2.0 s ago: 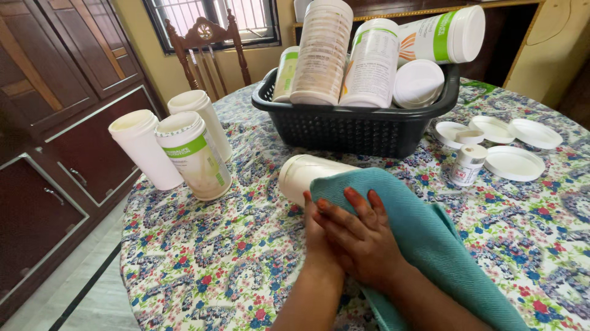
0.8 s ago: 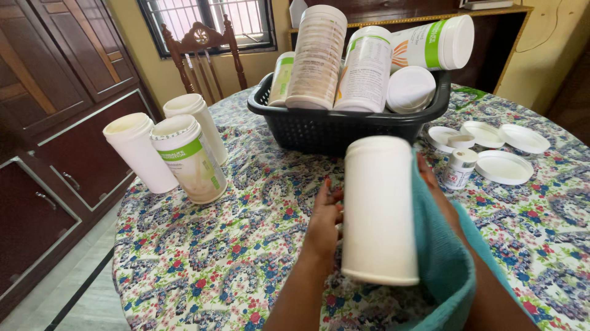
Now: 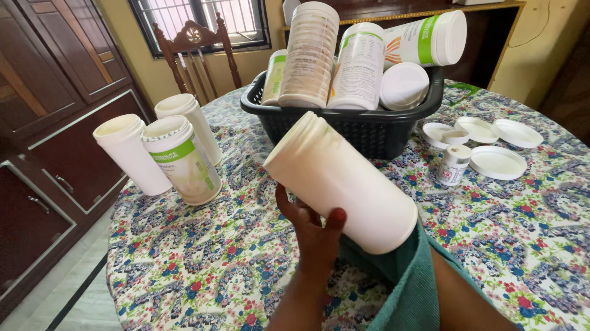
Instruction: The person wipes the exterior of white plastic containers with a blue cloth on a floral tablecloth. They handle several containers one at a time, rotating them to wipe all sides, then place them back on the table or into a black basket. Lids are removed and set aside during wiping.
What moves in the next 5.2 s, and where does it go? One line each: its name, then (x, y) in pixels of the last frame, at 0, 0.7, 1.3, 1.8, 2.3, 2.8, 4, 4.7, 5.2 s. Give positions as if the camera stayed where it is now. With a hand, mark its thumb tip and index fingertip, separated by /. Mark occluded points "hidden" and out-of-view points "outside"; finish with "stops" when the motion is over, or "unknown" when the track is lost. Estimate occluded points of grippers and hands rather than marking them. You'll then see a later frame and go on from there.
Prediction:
white plastic container: (341, 184) (324, 178) (335, 181) (336, 182) (339, 189) (327, 189) (327, 202) (326, 201) (322, 194)
white round lid: (498, 162) (498, 162) (515, 163) (480, 198) (477, 201) (402, 166) (382, 202) (377, 199) (368, 188)
left hand: (342, 211)/(284, 180) (338, 204)/(294, 177) (344, 211)/(303, 175) (346, 212)/(308, 175) (346, 213)/(325, 177) (337, 208)/(328, 179) (333, 220)/(340, 187) (333, 221)/(337, 186) (334, 218)/(325, 180)
right hand: (365, 198)/(359, 192) (494, 174)/(523, 159) (484, 185)/(501, 177) (547, 154)/(535, 162) (485, 182)/(500, 166) (414, 157)/(425, 154) (386, 220)/(393, 161) (382, 226)/(385, 163) (417, 177)/(411, 177)

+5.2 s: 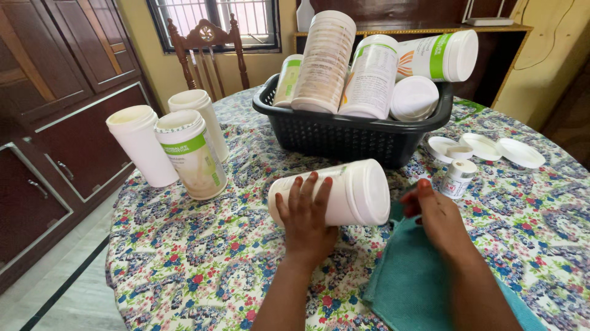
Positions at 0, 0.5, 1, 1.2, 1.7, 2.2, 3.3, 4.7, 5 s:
white plastic container: (324, 196) (331, 200) (332, 202) (333, 200) (332, 172) (251, 128) (145, 201) stops
white container with green label: (192, 156) (192, 156) (192, 156) (192, 156) (192, 156) (179, 146) (62, 239) outside (404, 304)
blue cloth: (413, 279) (413, 279) (413, 279) (413, 279) (413, 279) (413, 279) (413, 279) outside outside
white round lid: (372, 192) (381, 200) (379, 196) (377, 193) (370, 154) (259, 93) (115, 165) stops
left hand: (334, 221)/(329, 182) (333, 221)/(337, 183) (339, 225)/(338, 180) (340, 225)/(335, 178) (237, 188)/(194, 173) (202, 154)/(136, 154) (74, 251)/outside outside/(338, 302) outside/(356, 327)
right hand: (419, 186)/(412, 186) (422, 184)/(406, 167) (369, 213)/(389, 176) (368, 208)/(386, 175) (355, 173)/(382, 132) (249, 118)/(266, 73) (136, 188)/(156, 141) outside outside

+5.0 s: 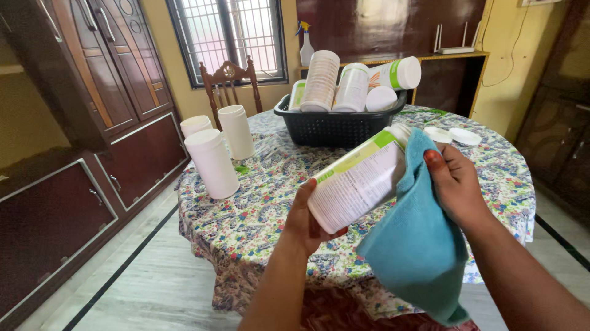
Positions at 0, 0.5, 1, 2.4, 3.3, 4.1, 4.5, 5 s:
white container with green label: (361, 180) (362, 183) (357, 195) (372, 203) (360, 192) (365, 216) (378, 221) (341, 176)
blue cloth: (419, 234) (421, 252) (420, 254) (413, 238) (390, 259) (397, 263) (424, 250) (411, 243)
left hand: (311, 179)/(338, 183) (315, 190)/(308, 181) (320, 209)/(299, 177) (352, 202)/(345, 184) (353, 203)/(332, 183) (376, 223)/(343, 185) (362, 219)/(339, 190) (318, 178)/(314, 174)
right hand: (430, 154)/(418, 161) (435, 167)/(421, 172) (429, 167)/(410, 183) (394, 178)/(397, 159) (396, 184)/(387, 164) (402, 184)/(387, 174) (417, 173)/(392, 172) (354, 225)/(357, 202)

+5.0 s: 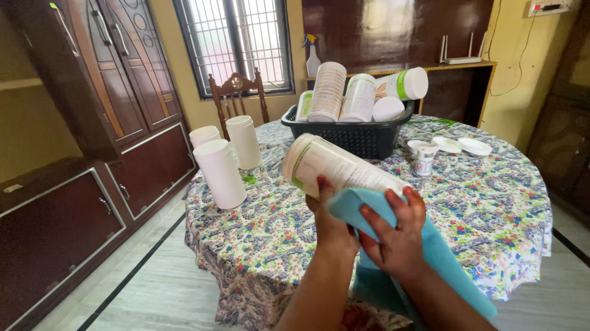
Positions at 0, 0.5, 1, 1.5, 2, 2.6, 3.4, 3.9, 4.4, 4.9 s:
white container with green label: (346, 179) (391, 208) (366, 144) (334, 154) (329, 158) (330, 156) stops
blue cloth: (419, 248) (435, 211) (426, 231) (408, 235) stops
white round lid: (475, 146) (475, 146) (475, 146) (475, 146) (475, 146) (464, 140) (462, 149) (464, 162) (465, 184) (475, 154)
left hand: (322, 182)/(318, 178) (355, 189)/(373, 188) (376, 163)/(327, 146) (351, 165)/(313, 148) (345, 171)/(308, 155) (345, 170)/(310, 155) (345, 172)/(311, 154) (346, 169)/(313, 153) stops
right hand: (360, 230)/(363, 207) (416, 165)/(404, 161) (394, 167)/(388, 162) (443, 172)/(449, 160) (477, 158)/(495, 141) (471, 160)/(476, 154) (459, 160)/(471, 160) (485, 142)/(493, 140) (459, 182)/(467, 171) (454, 142)/(471, 141)

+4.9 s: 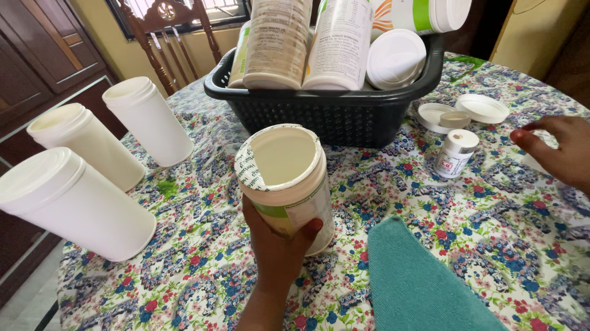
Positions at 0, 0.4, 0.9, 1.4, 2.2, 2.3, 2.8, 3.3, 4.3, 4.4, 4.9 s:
white container with green label: (289, 192) (287, 192) (288, 197) (291, 194) (295, 214) (296, 215) (291, 221) (296, 223) (321, 220) (311, 220) (303, 220)
white round lid: (542, 154) (567, 164) (549, 168) (546, 194) (362, 207) (362, 207) (368, 213) (372, 216) (401, 206) (390, 209) (372, 212)
left hand: (319, 221)/(254, 181) (318, 222)/(255, 183) (320, 224)/(251, 183) (318, 230)/(241, 194) (323, 248)/(290, 197) (326, 246)/(294, 197) (215, 217)/(235, 191) (226, 211)/(239, 197) (203, 239)/(241, 189) (195, 220)/(258, 190) (189, 223)/(245, 196)
right hand: (506, 133)/(530, 124) (481, 178)/(514, 154) (510, 170)/(553, 151) (503, 200)/(525, 157) (341, 246)/(352, 171) (339, 250)/(354, 169) (347, 242)/(361, 171) (352, 246)/(364, 168) (391, 190)/(379, 167) (373, 220)/(382, 160) (352, 234)/(370, 169)

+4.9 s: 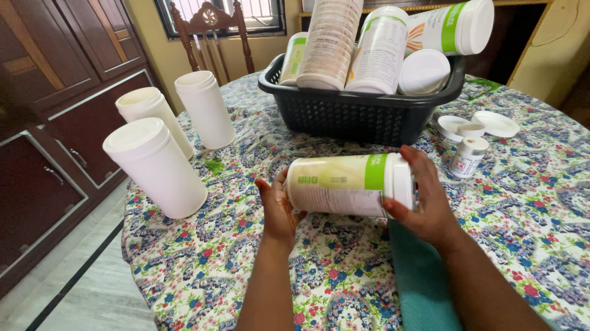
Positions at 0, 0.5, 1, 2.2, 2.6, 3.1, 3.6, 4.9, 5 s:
white container with green label: (346, 186) (349, 177) (336, 185) (318, 170) (337, 180) (339, 185) (370, 195) hidden hidden
blue cloth: (422, 280) (422, 280) (422, 280) (413, 227) (371, 250) (379, 237) (430, 238) (344, 223) (352, 236)
white round lid: (402, 186) (411, 187) (399, 195) (347, 215) (354, 239) (358, 239) (377, 259) hidden hidden
left hand: (258, 178)/(294, 168) (295, 184)/(277, 160) (275, 189)/(265, 181) (295, 182)/(318, 166) (321, 189)/(316, 164) (313, 187)/(329, 176) (344, 190)/(342, 175) (297, 182)/(313, 186) (296, 179)/(311, 184)
right hand: (387, 197)/(405, 149) (408, 168)/(401, 152) (385, 187)/(391, 157) (442, 222)/(448, 201) (360, 175)/(367, 141) (370, 204)/(350, 190) (401, 181)/(396, 147) (352, 249)/(330, 229) (353, 252)/(329, 237)

